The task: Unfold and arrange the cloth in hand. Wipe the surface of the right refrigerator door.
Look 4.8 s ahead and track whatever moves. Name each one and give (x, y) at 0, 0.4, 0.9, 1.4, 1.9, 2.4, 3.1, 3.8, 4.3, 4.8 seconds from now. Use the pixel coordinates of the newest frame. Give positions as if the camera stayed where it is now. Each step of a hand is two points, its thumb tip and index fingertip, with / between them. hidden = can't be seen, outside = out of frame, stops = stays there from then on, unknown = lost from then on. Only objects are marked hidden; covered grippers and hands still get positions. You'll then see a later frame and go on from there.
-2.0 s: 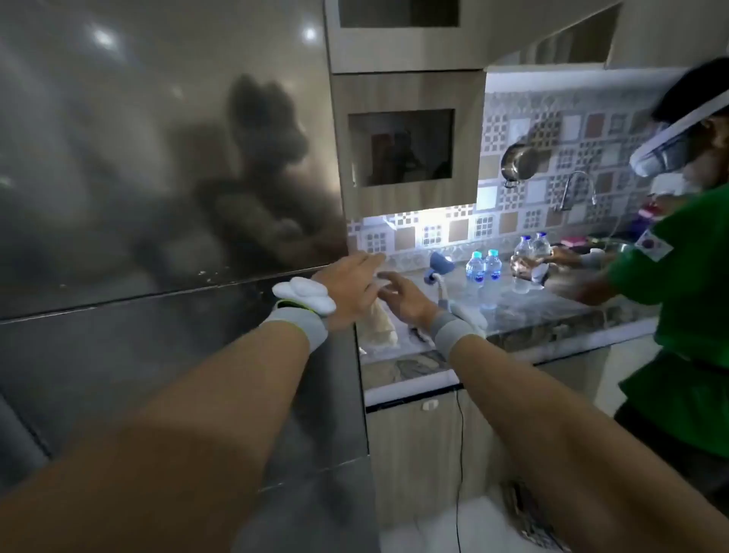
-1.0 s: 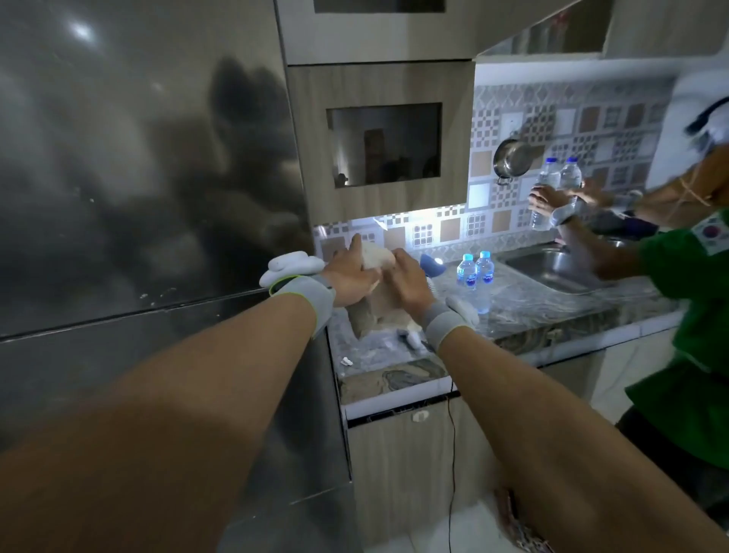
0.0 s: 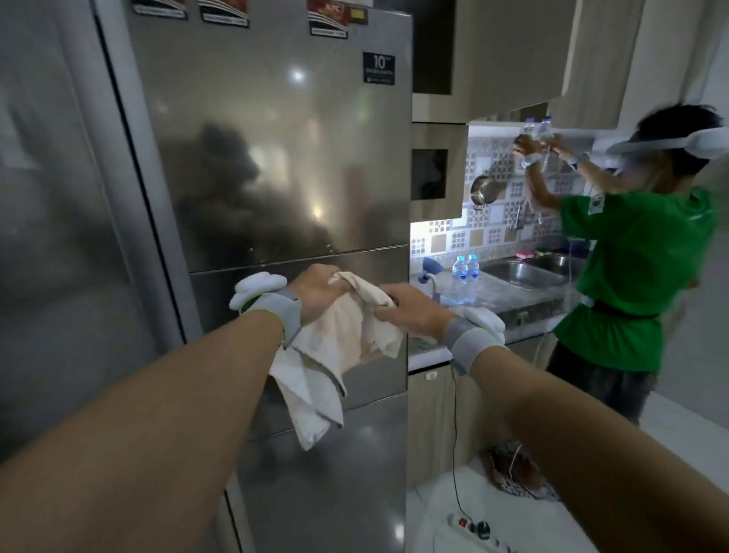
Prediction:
off-white cloth: (333, 348) (255, 358) (213, 339) (216, 295) (241, 312) (247, 307) (384, 157) (206, 158) (390, 176) (236, 215)
left hand: (355, 281)/(348, 293) (269, 293)/(261, 301) (196, 252)/(212, 250) (183, 262)/(193, 256) (173, 268)/(206, 256) (233, 248)/(236, 254) (213, 157)/(196, 135) (177, 94)/(153, 49) (204, 145)/(185, 101) (214, 150)/(192, 115)
right hand: (372, 311)/(372, 309) (309, 286)/(318, 276) (246, 291)/(252, 337) (249, 259)/(239, 249) (305, 267)/(262, 255) (282, 255)/(262, 278) (380, 149)/(388, 150) (187, 208)/(151, 167) (357, 162)/(393, 154) (221, 261)/(200, 229)

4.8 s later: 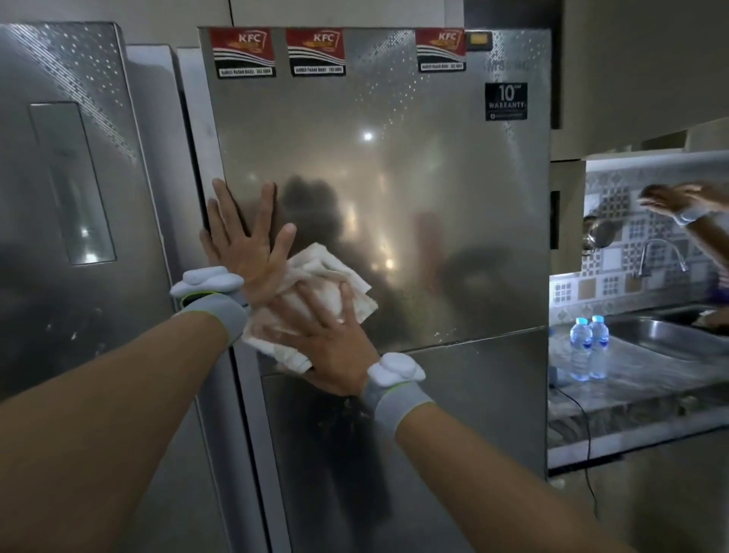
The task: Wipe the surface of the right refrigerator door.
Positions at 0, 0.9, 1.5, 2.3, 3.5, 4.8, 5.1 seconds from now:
off-white cloth: (313, 302) (296, 381) (496, 349) (526, 411) (392, 475) outside outside
left hand: (290, 224)/(266, 184) (306, 277)/(296, 234) (312, 307)/(307, 261) (336, 362)/(344, 314) (341, 424)/(358, 384) outside/(332, 550) outside
right hand: (294, 362)/(270, 322) (279, 438)/(260, 394) (447, 349)/(488, 317) (493, 384)/(543, 392) (336, 506)/(361, 457) outside outside

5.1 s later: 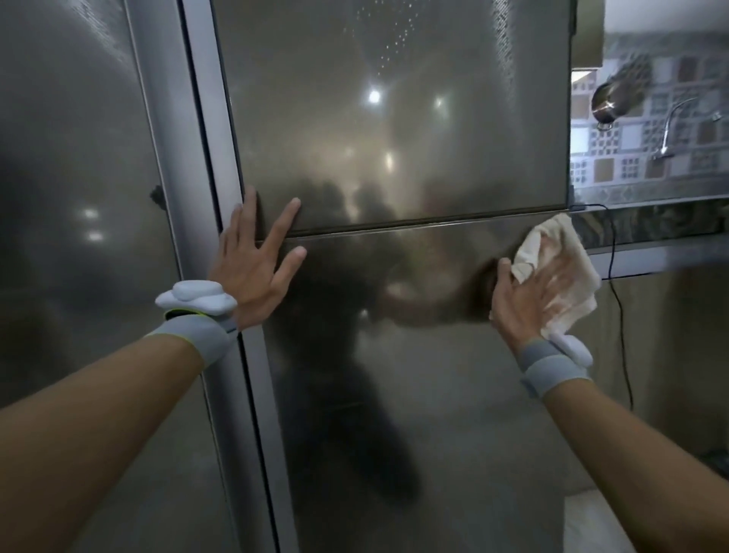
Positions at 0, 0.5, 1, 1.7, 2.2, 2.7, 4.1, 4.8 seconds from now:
off-white cloth: (556, 274) (321, 365) (532, 427) (506, 493) outside outside (429, 376) outside
left hand: (301, 244)/(295, 197) (313, 309)/(307, 260) (330, 442)/(320, 390) (349, 514)/(343, 463) outside/(340, 509) outside/(371, 532) (321, 394)/(318, 345) outside
right hand: (503, 258)/(559, 248) (303, 424)/(275, 383) (482, 417)/(541, 403) (463, 507)/(495, 478) outside outside (461, 346)/(430, 343) outside

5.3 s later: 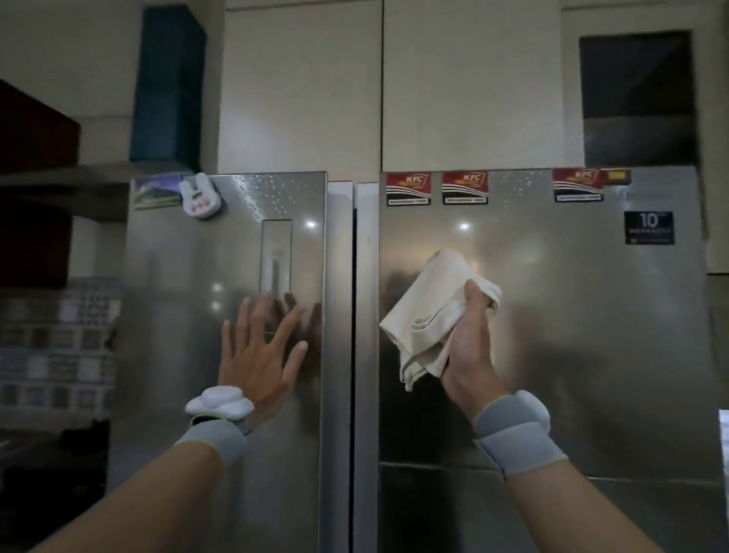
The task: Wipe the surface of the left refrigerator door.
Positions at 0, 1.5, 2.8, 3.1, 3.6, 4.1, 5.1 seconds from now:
off-white cloth: (435, 316) (258, 380) (190, 471) (294, 504) (163, 543) outside outside
left hand: (303, 344)/(299, 306) (130, 333)/(135, 297) (121, 410)/(133, 365) (125, 446)/(138, 398) (113, 490)/(132, 438) outside/(119, 518) outside
right hand: (463, 281)/(437, 293) (220, 375)/(253, 342) (142, 525)/(158, 463) (246, 508)/(287, 466) outside/(129, 539) outside outside

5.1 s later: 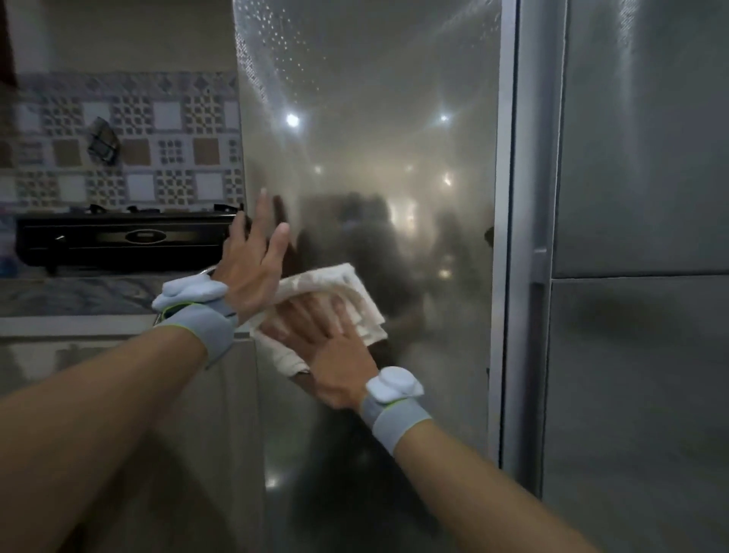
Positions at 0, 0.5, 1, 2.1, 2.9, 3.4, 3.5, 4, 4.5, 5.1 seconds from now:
off-white cloth: (321, 314) (485, 381) (372, 436) outside outside outside outside outside outside outside
left hand: (285, 224)/(264, 188) (308, 386)/(293, 347) (280, 421)/(265, 379) (310, 529)/(305, 485) outside outside outside outside outside outside
right hand: (289, 369)/(271, 320) (428, 381)/(462, 341) (352, 474)/(341, 428) (431, 543)/(486, 532) outside outside outside outside outside (470, 533)/outside

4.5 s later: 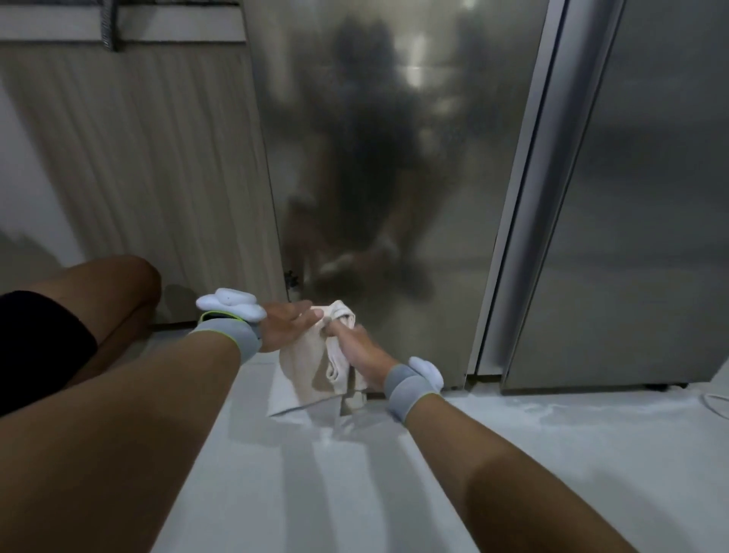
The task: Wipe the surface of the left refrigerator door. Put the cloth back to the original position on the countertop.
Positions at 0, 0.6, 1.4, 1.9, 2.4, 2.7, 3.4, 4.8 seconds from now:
off-white cloth: (317, 359) (449, 239) outside hidden hidden outside outside outside
left hand: (323, 311)/(310, 302) (418, 186)/(410, 202) outside unknown
right hand: (321, 322)/(325, 332) (514, 111)/(446, 192) outside unknown

